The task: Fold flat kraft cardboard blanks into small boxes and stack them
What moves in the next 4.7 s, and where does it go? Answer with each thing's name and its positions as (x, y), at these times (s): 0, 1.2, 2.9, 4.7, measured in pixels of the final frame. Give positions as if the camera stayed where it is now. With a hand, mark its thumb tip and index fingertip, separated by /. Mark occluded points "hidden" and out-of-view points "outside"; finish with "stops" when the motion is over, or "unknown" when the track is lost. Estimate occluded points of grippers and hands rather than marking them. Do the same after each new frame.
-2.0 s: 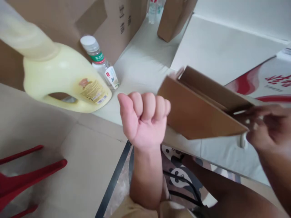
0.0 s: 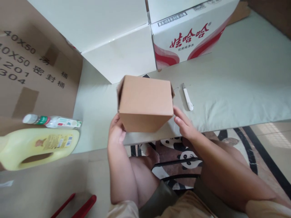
small kraft cardboard box: (145, 103) (132, 124) (149, 115) (136, 113)
white utility knife: (187, 97) (187, 97) (178, 136) (186, 101)
left hand: (127, 115)/(125, 114) (123, 118)/(132, 117) (138, 121)/(145, 110) (116, 118)/(121, 113)
right hand: (174, 117)/(164, 107) (153, 135)/(141, 124) (164, 132)/(165, 130) (185, 110)/(180, 100)

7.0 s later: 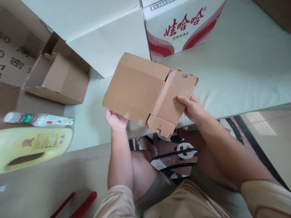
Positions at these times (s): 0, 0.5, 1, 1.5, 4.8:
small kraft cardboard box: (148, 94) (241, 73) (230, 12) stops
small kraft cardboard box: (61, 79) (61, 79) (61, 79) (61, 79) (156, 95)
left hand: (109, 102)/(120, 99) (124, 100)/(126, 101) (122, 100)/(123, 102) (91, 106)/(97, 113) (144, 104)/(146, 104)
right hand: (176, 97)/(175, 97) (249, 105)/(255, 110) (227, 53)/(233, 52) (141, 90)/(140, 86) (167, 107)/(157, 96)

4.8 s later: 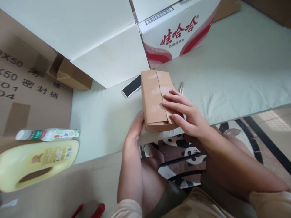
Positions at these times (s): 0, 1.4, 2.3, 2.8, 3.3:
small kraft cardboard box: (158, 100) (160, 105) (157, 104) (162, 106) (164, 106)
white utility knife: (181, 88) (201, 101) (175, 126) (204, 153) (201, 94)
left hand: (147, 112)/(149, 111) (147, 120)/(153, 106) (148, 121)/(153, 107) (147, 121)/(153, 107) (149, 123)/(155, 109)
right hand: (170, 116)/(159, 106) (189, 108)/(188, 101) (169, 122)/(162, 123) (191, 138)/(185, 147) (193, 100)/(191, 87)

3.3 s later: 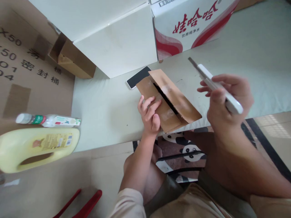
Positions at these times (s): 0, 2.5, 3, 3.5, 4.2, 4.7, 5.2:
small kraft cardboard box: (168, 102) (154, 135) (154, 95) (170, 97) outside outside outside
white utility knife: (217, 88) (189, 89) stops
right hand: (208, 94)/(206, 80) (186, 110)/(181, 109) (217, 75)/(194, 79) (204, 87)/(200, 87) outside (215, 96)/(218, 87) unknown

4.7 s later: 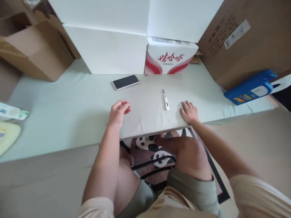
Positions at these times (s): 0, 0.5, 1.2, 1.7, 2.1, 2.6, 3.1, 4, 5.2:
small kraft cardboard box: (39, 53) (39, 53) (44, 54) (60, 70) (149, 105) (149, 109) (133, 99) (151, 103) (155, 110)
white utility knife: (165, 100) (165, 100) (165, 100) (165, 100) (165, 100) (165, 100) (165, 100) (165, 100) (187, 96)
left hand: (129, 103)/(128, 105) (98, 103)/(102, 117) (81, 108)/(79, 120) (56, 111)/(69, 123) (95, 107)/(114, 103) (126, 97)/(127, 95) (107, 95)/(107, 94) (138, 108)/(136, 113) (143, 110)/(147, 102)

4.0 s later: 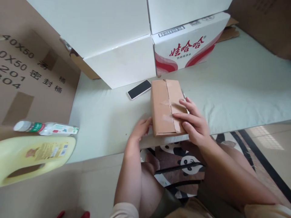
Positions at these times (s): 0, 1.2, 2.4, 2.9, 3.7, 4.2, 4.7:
small kraft cardboard box: (167, 107) (149, 121) (159, 122) (162, 119) (170, 118) (166, 119) (167, 108)
white utility knife: (184, 96) (212, 103) (174, 117) (198, 134) (227, 156) (226, 111) (187, 93)
left hand: (152, 116)/(152, 120) (154, 124)/(158, 113) (167, 128)/(167, 115) (166, 127)/(166, 115) (165, 127)/(167, 114) (153, 125)/(156, 113) (141, 113)/(141, 111)
right hand: (181, 122)/(172, 115) (200, 105)/(201, 94) (167, 119)/(162, 107) (189, 121)/(179, 123) (222, 142)/(202, 144) (222, 106)/(203, 104) (185, 116)/(180, 110)

